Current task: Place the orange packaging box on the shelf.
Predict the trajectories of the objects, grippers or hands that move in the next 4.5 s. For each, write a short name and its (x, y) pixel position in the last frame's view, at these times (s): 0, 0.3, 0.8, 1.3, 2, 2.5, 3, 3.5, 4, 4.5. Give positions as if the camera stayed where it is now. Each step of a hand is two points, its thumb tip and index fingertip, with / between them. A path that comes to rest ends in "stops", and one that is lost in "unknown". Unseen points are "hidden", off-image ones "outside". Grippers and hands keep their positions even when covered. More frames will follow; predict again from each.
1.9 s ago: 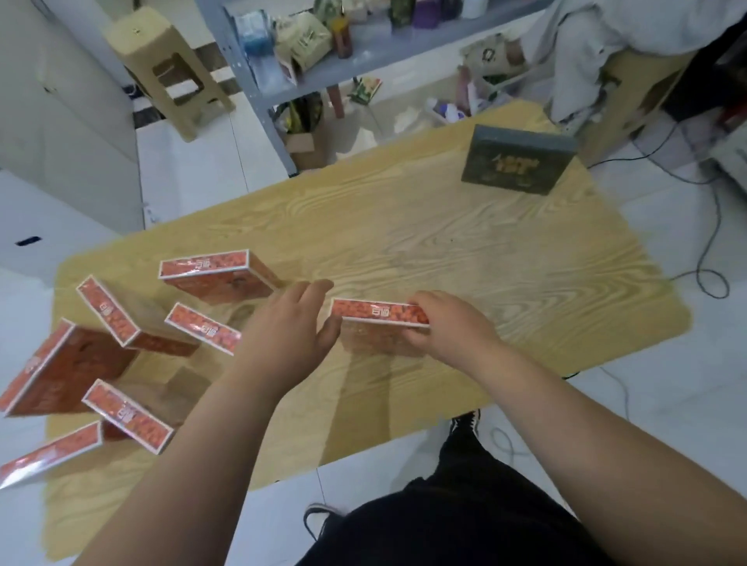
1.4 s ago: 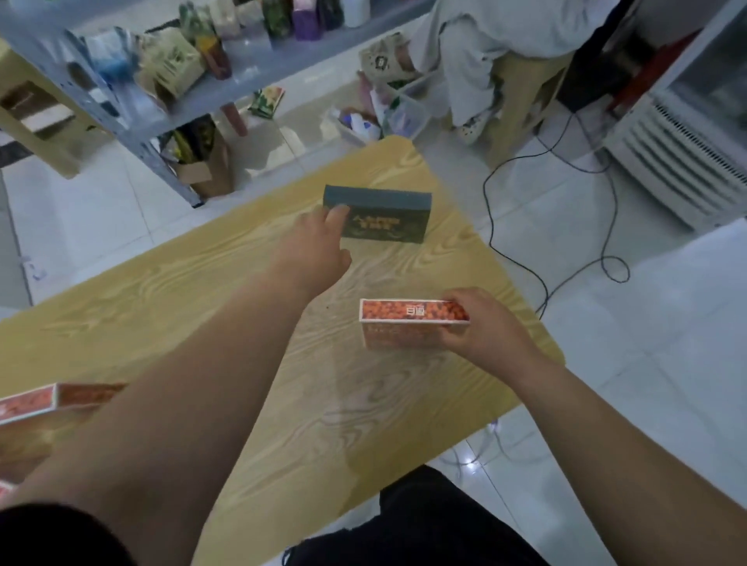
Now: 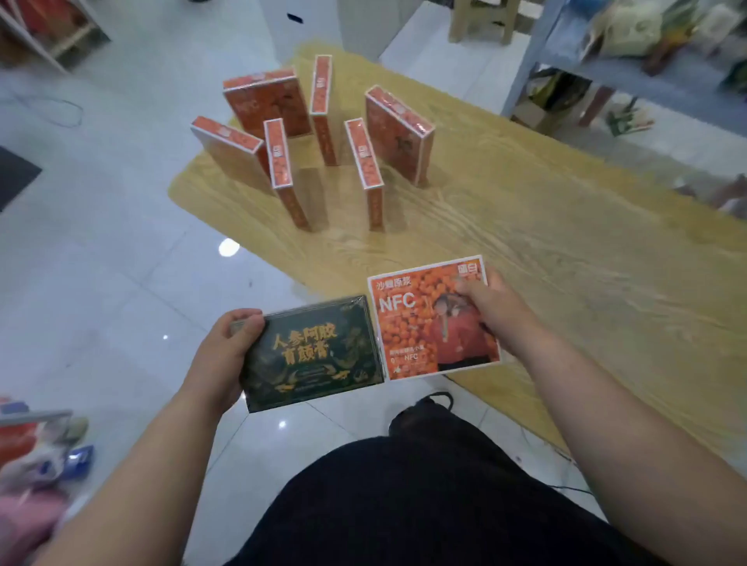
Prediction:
orange NFC box: (433, 317) (282, 349) (26, 363) outside hidden hidden hidden hidden hidden hidden
dark green box with gold lettering: (312, 352) (160, 455) outside outside hidden hidden hidden hidden hidden hidden
left hand: (260, 320)/(262, 318) (73, 448)/(86, 453) outside outside unknown
right hand: (455, 283)/(455, 278) (249, 326)/(256, 315) outside outside unknown

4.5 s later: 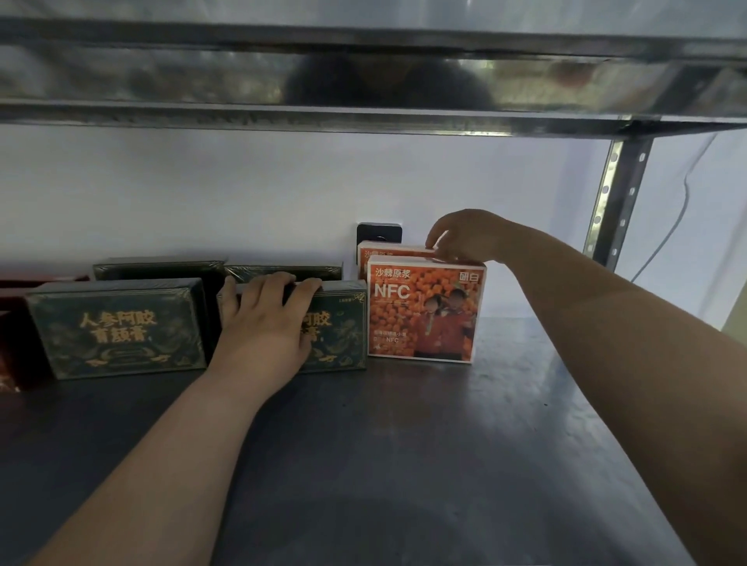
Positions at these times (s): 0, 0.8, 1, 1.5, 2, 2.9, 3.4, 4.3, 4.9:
orange NFC box: (424, 310) (423, 311) (422, 311) (420, 284) stops
dark green box with gold lettering: (299, 326) (286, 328) (281, 329) (294, 340) stops
left hand: (301, 337)/(307, 282) (288, 343)/(299, 286) (286, 344)/(296, 287) (379, 496)/(400, 434) outside unknown
right hand: (442, 255)/(431, 255) (415, 280)/(409, 261) (416, 285)/(412, 255) (441, 502)/(444, 452) outside unknown

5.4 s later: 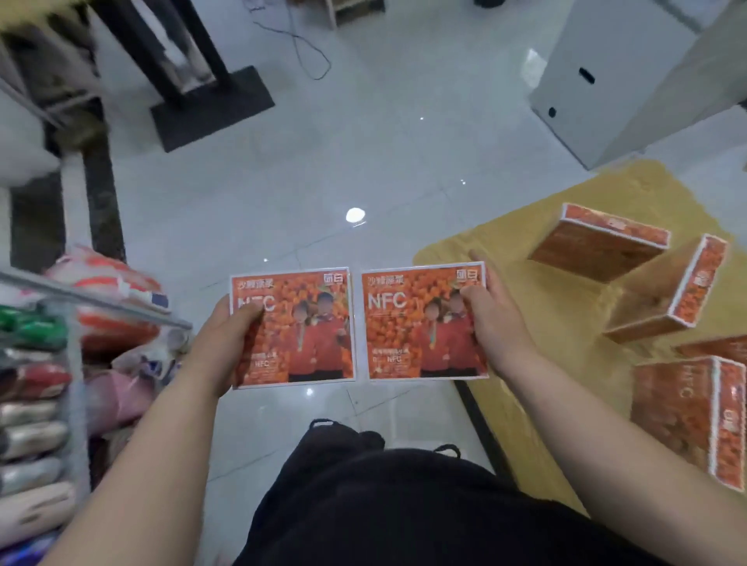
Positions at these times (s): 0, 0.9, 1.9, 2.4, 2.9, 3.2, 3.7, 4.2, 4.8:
orange NFC box: (293, 328) outside hidden hidden outside outside outside outside outside
orange NFC box: (425, 322) outside outside outside outside outside outside outside outside
left hand: (264, 303)/(266, 300) outside unknown
right hand: (465, 283)/(467, 250) outside unknown

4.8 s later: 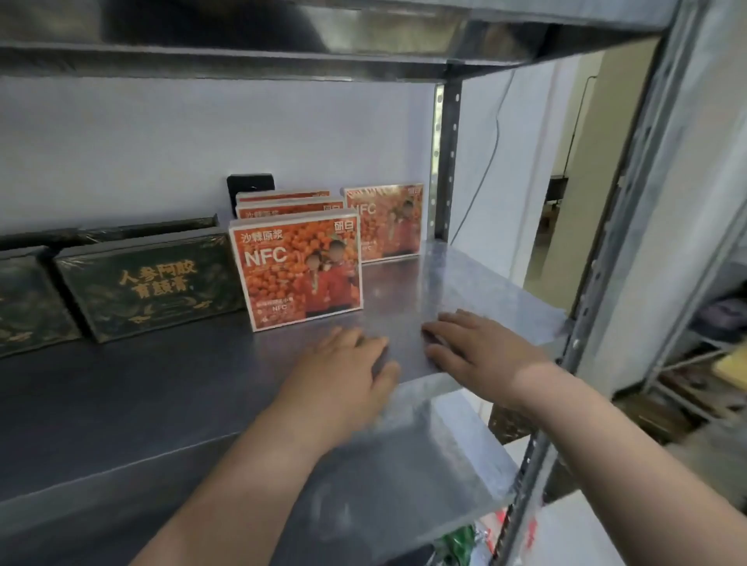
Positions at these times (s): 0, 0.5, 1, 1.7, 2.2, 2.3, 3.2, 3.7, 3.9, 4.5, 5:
left hand: (395, 357)/(385, 329) outside unknown
right hand: (428, 345)/(425, 326) outside unknown

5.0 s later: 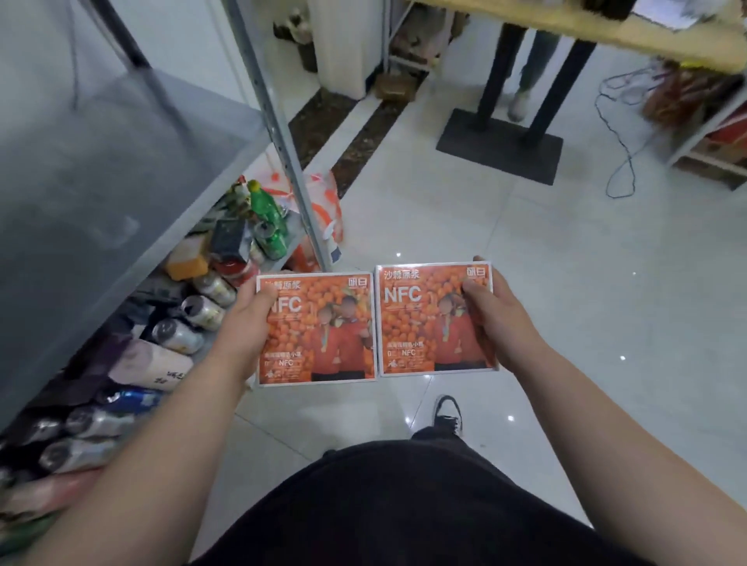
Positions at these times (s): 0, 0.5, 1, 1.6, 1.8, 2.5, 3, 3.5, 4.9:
orange NFC box: (316, 328) (223, 242) outside outside outside outside outside outside outside
orange NFC box: (437, 319) (347, 136) outside outside outside outside outside outside hidden
left hand: (269, 284)/(280, 279) (149, 238)/(126, 193) unknown
right hand: (465, 279)/(468, 257) (340, 87)/(341, 42) outside outside outside outside outside outside (285, 216)/(276, 207)

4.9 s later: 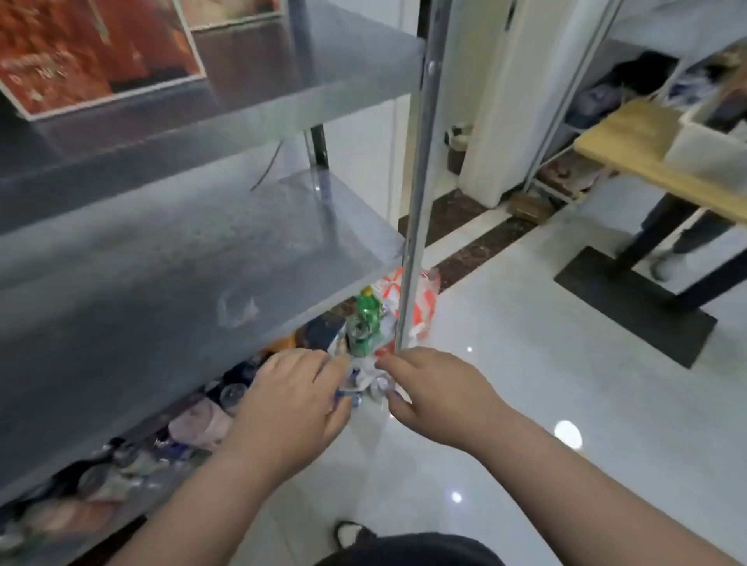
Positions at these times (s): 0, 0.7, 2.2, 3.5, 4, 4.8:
left hand: (347, 398)/(339, 366) outside unknown
right hand: (392, 395)/(386, 374) outside unknown

